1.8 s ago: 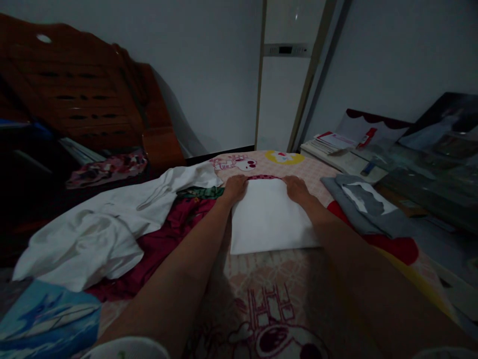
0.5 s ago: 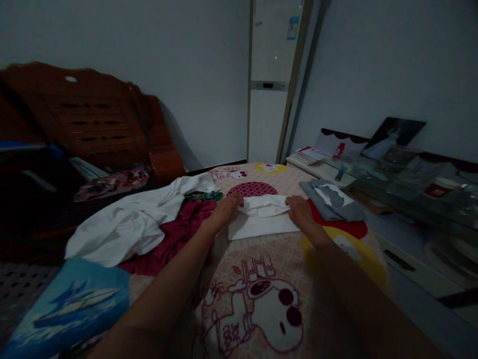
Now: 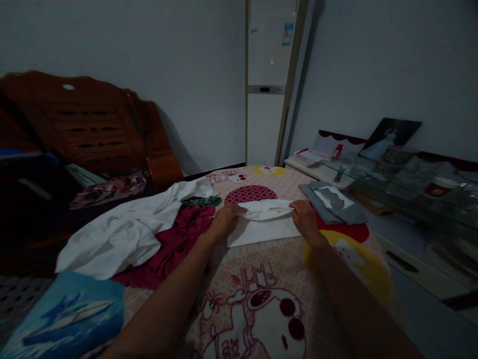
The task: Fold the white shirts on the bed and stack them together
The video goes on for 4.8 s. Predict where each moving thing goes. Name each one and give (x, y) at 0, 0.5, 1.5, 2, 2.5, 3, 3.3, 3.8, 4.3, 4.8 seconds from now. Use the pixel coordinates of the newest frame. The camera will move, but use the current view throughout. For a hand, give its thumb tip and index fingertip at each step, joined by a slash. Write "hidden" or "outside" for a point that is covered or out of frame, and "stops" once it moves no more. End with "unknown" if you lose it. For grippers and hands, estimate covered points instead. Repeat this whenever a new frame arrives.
left hand: (234, 218)/(246, 211) (236, 227)/(245, 223) (260, 232)/(263, 217) (259, 232)/(262, 217) unknown
right hand: (295, 212)/(287, 209) (296, 221)/(288, 220) (278, 215)/(274, 214) (307, 224)/(307, 223) (302, 226)/(305, 226) (307, 228)/(308, 229) (302, 216)/(304, 222) (297, 215)/(298, 215) (290, 217)/(290, 220) (289, 215)/(289, 218)

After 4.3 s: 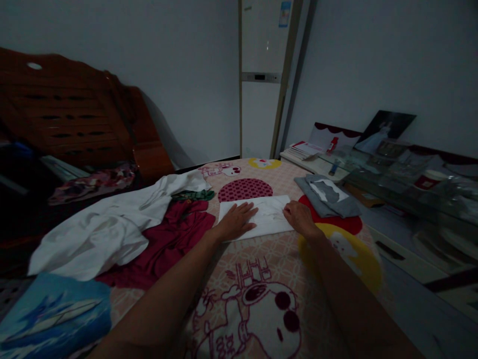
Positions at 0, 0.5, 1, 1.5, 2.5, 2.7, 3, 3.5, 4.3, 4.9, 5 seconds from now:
right hand: (285, 210)/(285, 214) (284, 208)/(284, 211) (270, 215)/(269, 204) (268, 221)/(268, 207) (282, 205)/(279, 201) (291, 202)/(288, 201) (286, 198)/(285, 197) (285, 196)/(285, 194) (266, 209)/(264, 201) (269, 215)/(267, 206) (269, 215)/(267, 206)

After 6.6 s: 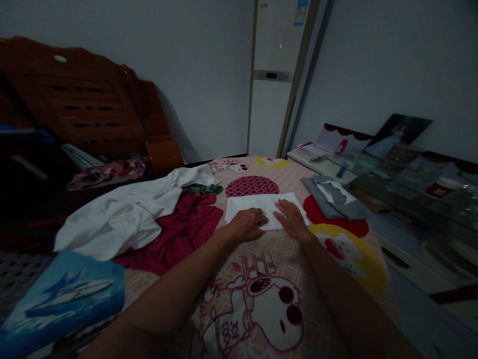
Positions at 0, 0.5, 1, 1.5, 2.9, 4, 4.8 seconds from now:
left hand: (262, 232)/(266, 225) (256, 226)/(263, 224) (256, 222)/(262, 221) (255, 219)/(261, 218) (262, 220)/(261, 219) stops
right hand: (275, 213)/(273, 206) (269, 225)/(271, 223) (271, 222)/(272, 224) (270, 217)/(273, 223) stops

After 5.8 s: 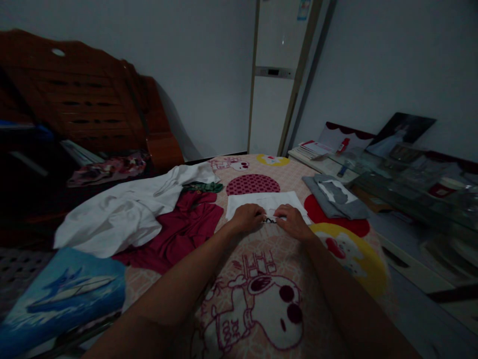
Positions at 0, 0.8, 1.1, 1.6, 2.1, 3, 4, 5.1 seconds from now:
left hand: (264, 217)/(264, 218) (263, 223)/(265, 223) (261, 225)/(265, 223) (239, 197)/(241, 192) (235, 203)/(236, 194) (235, 204)/(237, 195) (233, 200)/(228, 197) (233, 198)/(232, 194)
right hand: (276, 219)/(274, 221) (275, 221)/(274, 223) (281, 221)/(274, 222) (281, 221)/(274, 222) (280, 220)/(274, 222) (279, 220)/(274, 221) (279, 209)/(274, 209) (260, 201)/(267, 197)

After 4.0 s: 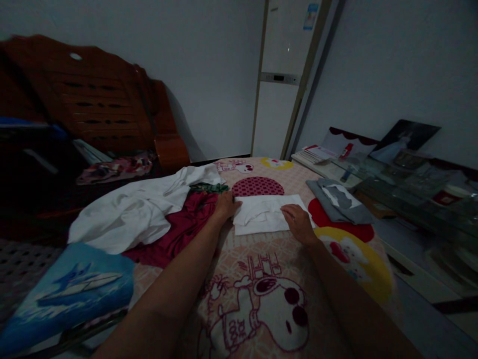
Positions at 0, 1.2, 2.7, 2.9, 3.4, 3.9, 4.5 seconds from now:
folded white shirt: (270, 213) (266, 215) (331, 192) (329, 198) (331, 197) (339, 196) (346, 198)
right hand: (284, 212)/(279, 212) (264, 203)/(272, 199) (343, 179)/(345, 180) (342, 188)/(345, 189) (342, 191)/(346, 192) (310, 189)/(313, 186) (331, 172)/(329, 176)

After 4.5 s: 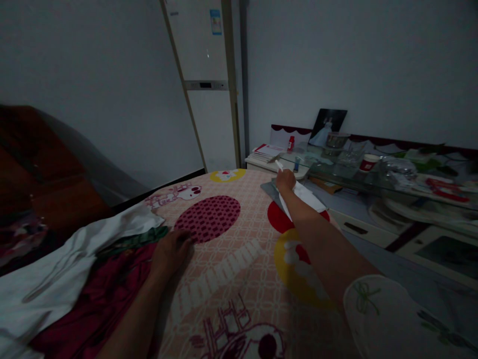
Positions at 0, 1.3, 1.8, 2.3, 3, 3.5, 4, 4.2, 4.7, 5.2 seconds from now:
folded white shirt: (300, 192) (288, 196) (292, 196) stops
crumpled white shirt: (49, 279) (49, 279) (49, 279) (49, 279) (49, 279) (49, 279) (49, 279) (49, 279) outside outside
left hand: (190, 239)/(189, 235) (189, 239)/(191, 235) (189, 239)/(191, 233) (190, 240)/(191, 233) (189, 239)/(191, 234) (189, 240)/(192, 233) (170, 241)/(174, 231) (120, 248)/(124, 236) (63, 275)/(74, 263) (54, 279)/(59, 272)
right hand: (279, 172)/(280, 176) (309, 196)/(317, 197) (316, 199)/(319, 196) (282, 200)/(287, 191) (276, 193)/(280, 184) (246, 217)/(248, 205) (246, 231)/(243, 223) stops

